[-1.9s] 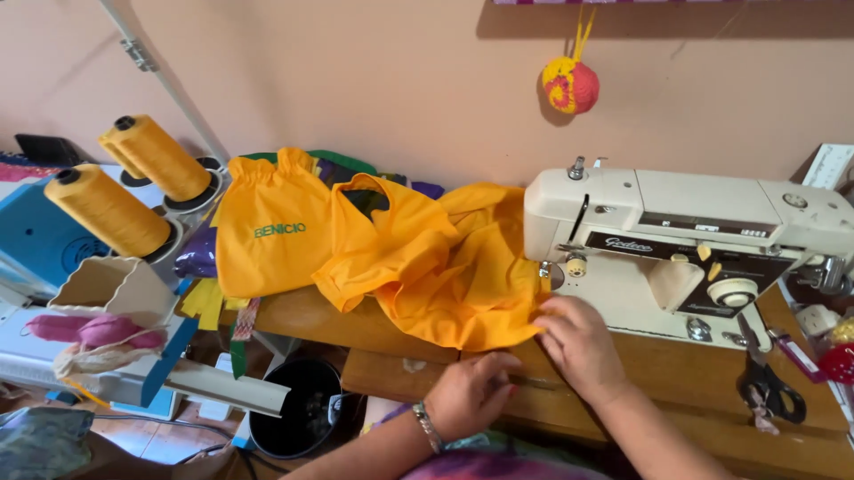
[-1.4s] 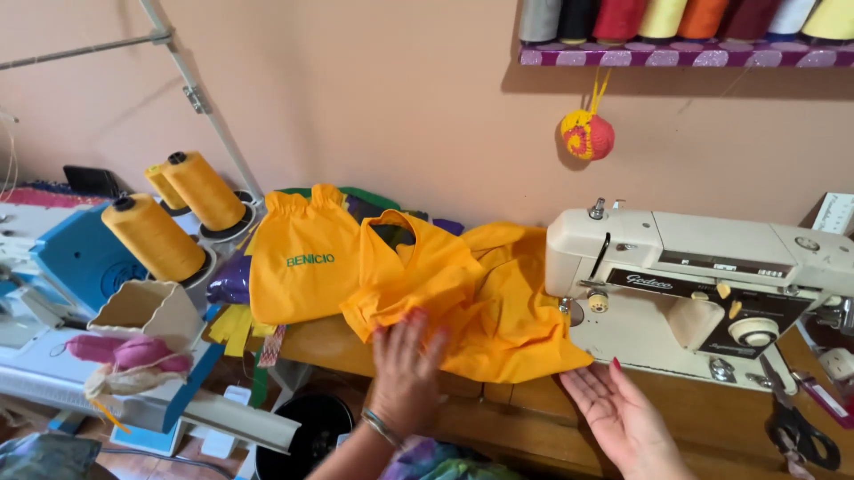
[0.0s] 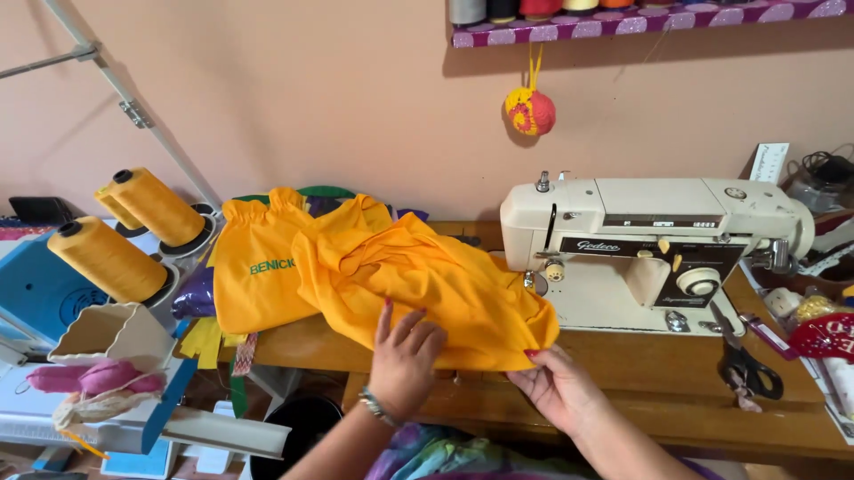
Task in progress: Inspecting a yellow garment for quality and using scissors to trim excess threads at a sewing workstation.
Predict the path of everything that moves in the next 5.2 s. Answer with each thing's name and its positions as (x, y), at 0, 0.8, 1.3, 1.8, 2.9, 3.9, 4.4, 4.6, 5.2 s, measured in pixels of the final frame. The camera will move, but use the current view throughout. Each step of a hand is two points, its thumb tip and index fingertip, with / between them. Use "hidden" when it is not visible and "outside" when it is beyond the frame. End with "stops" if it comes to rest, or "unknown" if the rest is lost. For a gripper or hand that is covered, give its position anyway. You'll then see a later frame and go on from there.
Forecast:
yellow sleeveless garment: (427, 287) (419, 309) (417, 323) stops
left hand: (446, 364)/(452, 336) (470, 297)/(459, 255) (520, 342)/(519, 312) (521, 339)/(527, 337) (519, 340)/(529, 311) (501, 322)/(511, 301) (527, 344)/(527, 311) (524, 346)/(530, 313) (526, 347)/(532, 317)
right hand: (527, 356)/(521, 339) (541, 371)/(539, 358) (519, 411)/(513, 399) (530, 443)/(526, 412) (528, 355)/(535, 326) (536, 360)/(533, 342) (538, 363)/(535, 338) (540, 367)/(534, 337) (536, 361)/(530, 340)

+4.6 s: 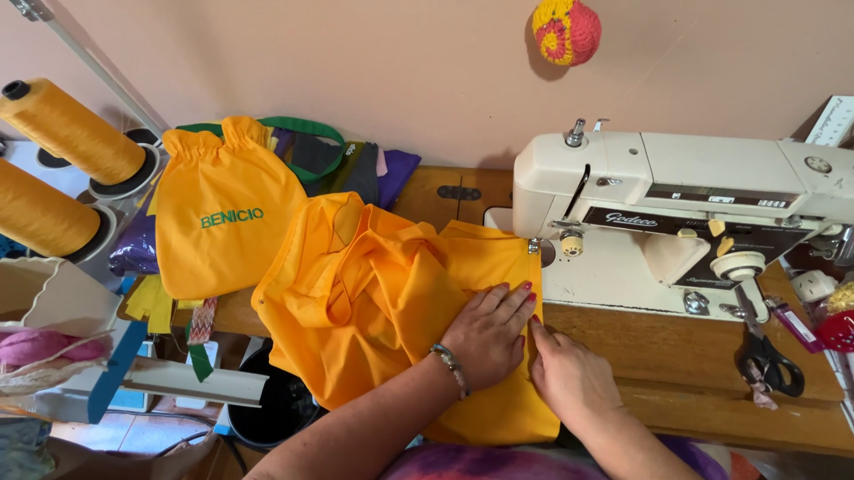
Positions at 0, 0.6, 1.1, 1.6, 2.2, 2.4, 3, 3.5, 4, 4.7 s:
yellow sleeveless garment: (407, 307) (403, 305) (404, 303) (404, 300) (406, 294) (406, 295) (408, 281) (407, 280) (406, 280) (410, 271)
left hand: (523, 337)/(533, 299) (525, 338)/(533, 301) (521, 338)/(533, 302) (520, 335)/(531, 299) (522, 323)/(532, 286) (522, 316)/(532, 281) (523, 298)/(534, 267) (521, 299)/(532, 274) (519, 298)/(534, 275) (527, 290)/(533, 261)
right hand: (537, 358)/(533, 322) (534, 353)/(528, 326) (541, 300)/(529, 277) (544, 298)/(530, 277) (552, 297)/(529, 274) (555, 295)/(535, 267) (546, 301)/(531, 286) (544, 313)/(529, 306) (544, 313)/(531, 305) (541, 309)/(530, 296)

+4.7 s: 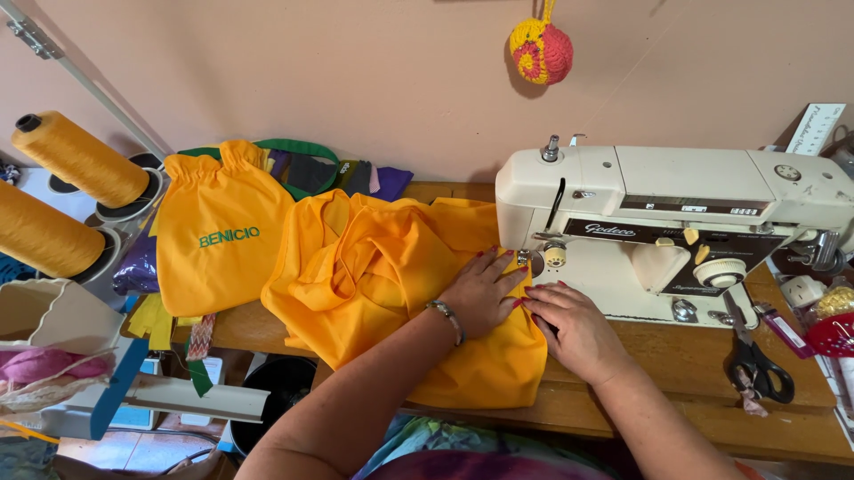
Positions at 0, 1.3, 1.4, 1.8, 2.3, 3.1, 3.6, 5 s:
yellow sleeveless garment: (403, 284) (396, 288) (406, 273) (414, 283) (403, 307) (400, 308) (395, 312) (393, 307)
left hand: (518, 300)/(524, 271) (487, 396)/(489, 379) (497, 376)/(499, 357) (422, 384)/(430, 366) (523, 365)/(516, 311) (516, 338)/(512, 294) (502, 337)/(517, 313) (528, 366)/(515, 303)
right hand: (531, 318)/(520, 306) (517, 336)/(503, 310) (505, 353)/(493, 335) (514, 385)/(506, 370) (523, 405)/(538, 368) (525, 412)/(532, 362) (528, 419)/(526, 366) (522, 337)/(517, 298)

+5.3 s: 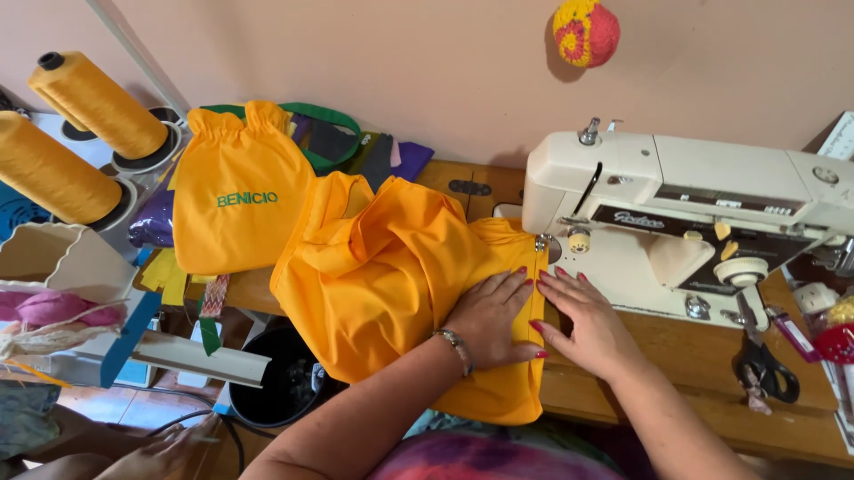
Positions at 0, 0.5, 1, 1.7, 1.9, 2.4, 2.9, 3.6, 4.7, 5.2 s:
yellow sleeveless garment: (411, 283) (408, 284) (407, 281) (408, 272) (409, 268) (406, 261) (410, 254) (416, 243) (425, 285) (449, 285)
left hand: (545, 354)/(531, 285) (542, 350)/(530, 284) (543, 338)/(531, 273) (546, 318)/(533, 257) (546, 313)/(534, 251) (543, 298)/(534, 240) (547, 288)/(537, 227) (550, 270)/(539, 217) (473, 413)/(456, 428) (375, 241)/(367, 240)
right hand: (536, 327)/(535, 285) (535, 324)/(534, 284) (536, 312)/(535, 275) (537, 298)/(535, 271) (540, 296)/(535, 271) (554, 293)/(537, 275) (558, 294)/(538, 275) (561, 285)/(550, 269) (470, 368)/(461, 353) (559, 347)/(540, 322)

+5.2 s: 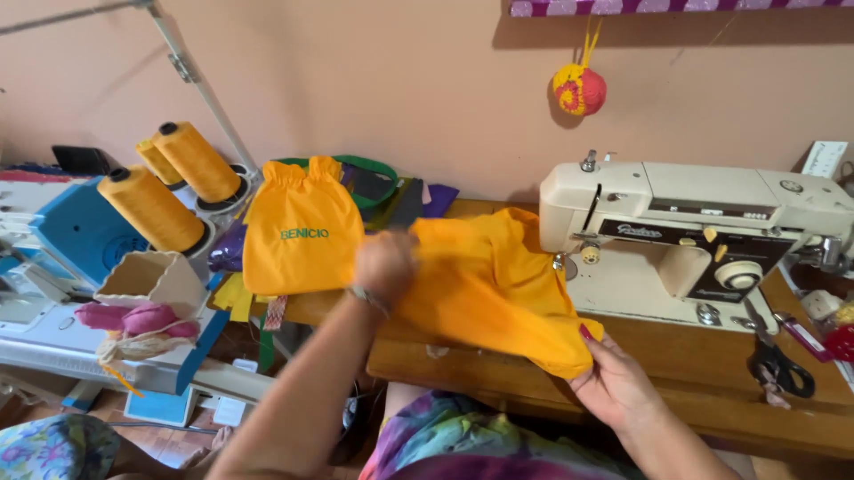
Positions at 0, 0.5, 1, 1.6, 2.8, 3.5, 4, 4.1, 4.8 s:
yellow sleeveless garment: (480, 287) (434, 295) (434, 303) (427, 300) (426, 297) (421, 294) (422, 293) stops
left hand: (416, 253)/(409, 253) (501, 279)/(502, 270) (545, 347)/(534, 312) (565, 316)/(561, 287) (569, 348)/(564, 298) (571, 347)/(547, 286) (570, 339)/(547, 279) (569, 335)/(547, 277) (567, 322)/(548, 264)
right hand: (580, 335)/(561, 316) (560, 403)/(567, 389) (563, 403)/(573, 351) (556, 405)/(562, 354) (575, 311)/(564, 290) (556, 312)/(551, 283) (558, 306)/(552, 277) stops

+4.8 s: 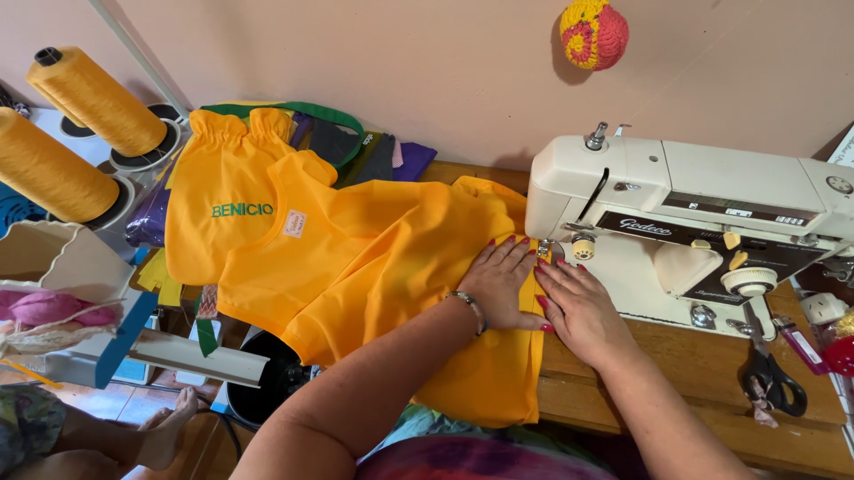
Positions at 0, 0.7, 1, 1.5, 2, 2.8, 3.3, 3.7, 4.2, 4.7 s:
yellow sleeveless garment: (390, 277) (394, 263) (396, 254) (401, 245) (403, 238) (407, 251) (391, 240) (400, 284) stops
left hand: (550, 327)/(535, 255) (550, 310)/(536, 240) (555, 300)/(535, 235) (562, 287)/(540, 224) (563, 270)/(543, 212) (481, 371)/(492, 352) (466, 257)/(476, 252) (388, 372)/(390, 371) (500, 319)/(492, 276) (517, 363)/(544, 341)
right hand: (544, 301)/(535, 275) (559, 307)/(537, 279) (560, 303)/(539, 277) (565, 300)/(545, 265) (569, 292)/(558, 276) (528, 329)/(513, 303) (522, 325)/(514, 308) (498, 362)/(492, 355) (522, 397)/(514, 395) (553, 381)/(541, 400)

